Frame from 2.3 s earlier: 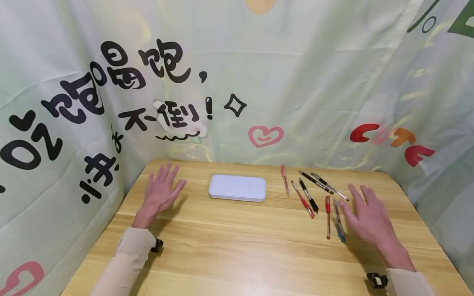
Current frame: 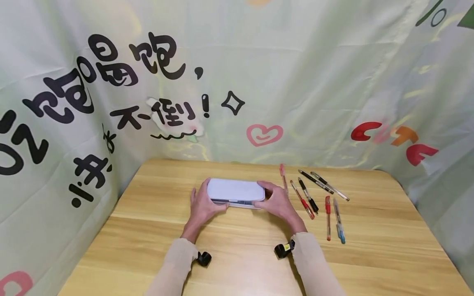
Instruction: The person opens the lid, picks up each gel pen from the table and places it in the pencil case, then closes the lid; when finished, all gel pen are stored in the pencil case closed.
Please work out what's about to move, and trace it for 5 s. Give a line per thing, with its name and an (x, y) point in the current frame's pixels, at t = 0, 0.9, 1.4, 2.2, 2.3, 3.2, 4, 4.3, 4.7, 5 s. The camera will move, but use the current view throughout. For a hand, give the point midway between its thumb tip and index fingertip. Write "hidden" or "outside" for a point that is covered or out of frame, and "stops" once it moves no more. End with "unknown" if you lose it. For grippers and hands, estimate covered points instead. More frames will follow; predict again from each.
clear gel pen with black grip: (330, 186) (330, 186) (330, 186) (330, 186) (330, 186) hidden (328, 185) (328, 186) (325, 182) (309, 177)
right hand: (260, 195) (268, 186) (267, 186) (267, 187) (267, 188) (319, 173) (347, 193) (348, 195) (343, 189) (328, 184)

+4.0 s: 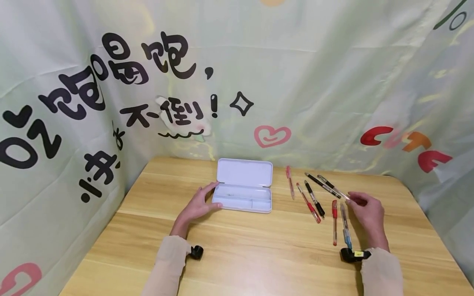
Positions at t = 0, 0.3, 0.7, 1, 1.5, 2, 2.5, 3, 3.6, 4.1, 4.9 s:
clear gel pen with black grip: (335, 189) (336, 190) (333, 186) (316, 180) (288, 184) (267, 190) (245, 194) (241, 196) stops
right hand: (354, 198) (356, 200) (350, 194) (335, 188) (306, 190) (283, 195) (261, 197) (259, 197) (277, 193) (317, 201) (353, 232)

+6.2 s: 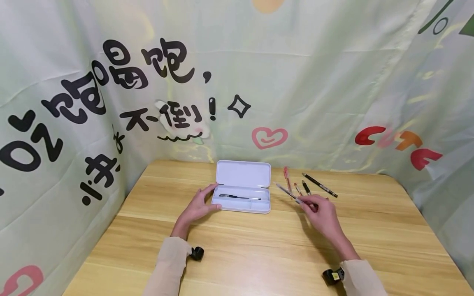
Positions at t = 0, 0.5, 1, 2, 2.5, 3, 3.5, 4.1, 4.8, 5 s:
blue-capped gel pen: (293, 197) (268, 192) (249, 189) (242, 195) stops
red-capped gel pen: (331, 220) (331, 220) (331, 220) (331, 220) (331, 220) (331, 220) (332, 221) (333, 212) (300, 200) (291, 196)
right hand: (304, 203) (278, 196) (258, 191) (263, 192) (299, 193) (335, 207) (337, 218) (336, 213) (304, 202) (295, 197)

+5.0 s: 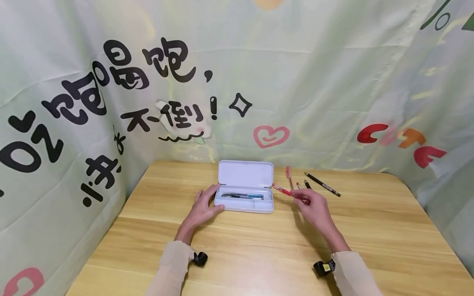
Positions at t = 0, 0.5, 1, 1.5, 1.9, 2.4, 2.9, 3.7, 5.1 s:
red-capped gel pen: (294, 196) (270, 185) (253, 185) (246, 190) stops
black-capped gel pen: (308, 186) (308, 186) (308, 186) (308, 186) (308, 186) (308, 186) (313, 192) (318, 197) (260, 185)
right hand: (298, 197) (275, 188) (259, 187) (252, 190) (256, 190) (278, 187) (310, 189) (329, 209) (276, 194)

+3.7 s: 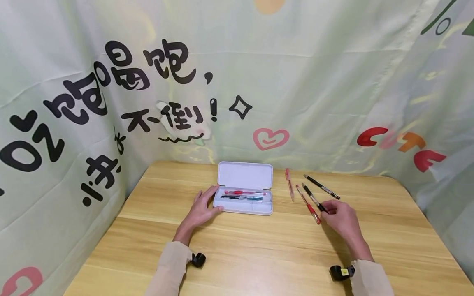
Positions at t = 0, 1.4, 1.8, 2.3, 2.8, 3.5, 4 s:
black-capped gel pen: (315, 201) (258, 188) (250, 193) (246, 193) stops
right hand: (327, 212) (275, 196) (264, 196) (264, 194) (290, 189) (336, 191) (336, 193)

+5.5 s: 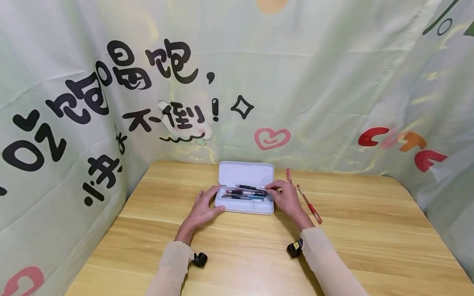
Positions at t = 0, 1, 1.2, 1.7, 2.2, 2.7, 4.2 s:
red-capped gel pen: (310, 204) hidden hidden (309, 204) (309, 203) (285, 197) (248, 198)
right hand: (271, 190) (285, 190) (297, 192) (315, 209) (321, 212) (298, 204) (273, 194)

